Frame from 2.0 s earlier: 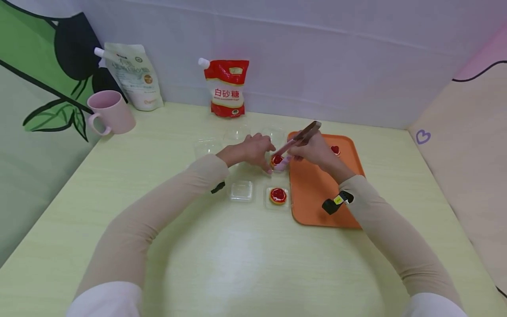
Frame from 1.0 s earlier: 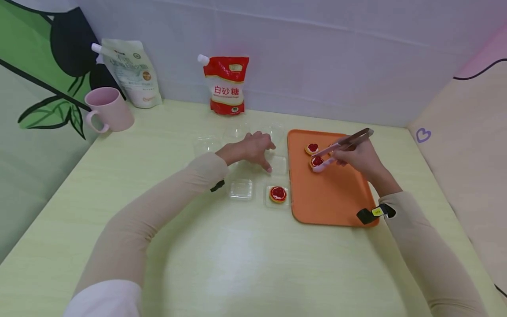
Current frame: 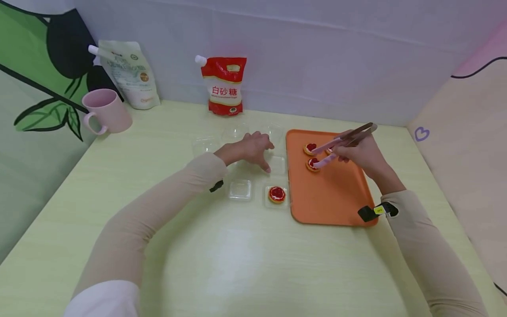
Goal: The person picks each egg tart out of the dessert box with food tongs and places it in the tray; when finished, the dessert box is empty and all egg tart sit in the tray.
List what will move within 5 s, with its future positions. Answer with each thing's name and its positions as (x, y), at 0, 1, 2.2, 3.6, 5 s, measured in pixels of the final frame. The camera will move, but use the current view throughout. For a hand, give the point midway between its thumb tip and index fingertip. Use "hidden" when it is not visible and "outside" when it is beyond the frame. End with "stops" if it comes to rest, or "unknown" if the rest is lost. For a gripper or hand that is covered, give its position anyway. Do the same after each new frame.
metal food tongs with pink tips: (342, 145) (331, 147) (303, 173) (301, 171) (366, 152)
egg tart with red topping: (276, 195) (276, 195) (276, 195) (277, 193) (334, 163)
left hand: (266, 160) (267, 165) (267, 195) stops
right hand: (326, 144) (312, 150) (289, 179) (284, 178) (347, 151)

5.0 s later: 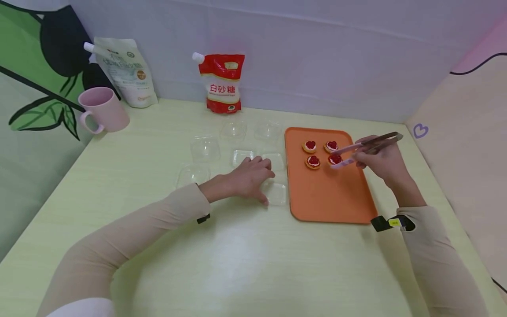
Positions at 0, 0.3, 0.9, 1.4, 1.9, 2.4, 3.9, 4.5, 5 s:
metal food tongs with pink tips: (366, 149) (363, 148) (361, 150) (360, 149) (365, 148) (367, 145) (377, 160) (377, 172) (379, 176)
right hand: (347, 148) (344, 149) (343, 149) (343, 149) (347, 147) (350, 140) (366, 158) (369, 177) (373, 177)

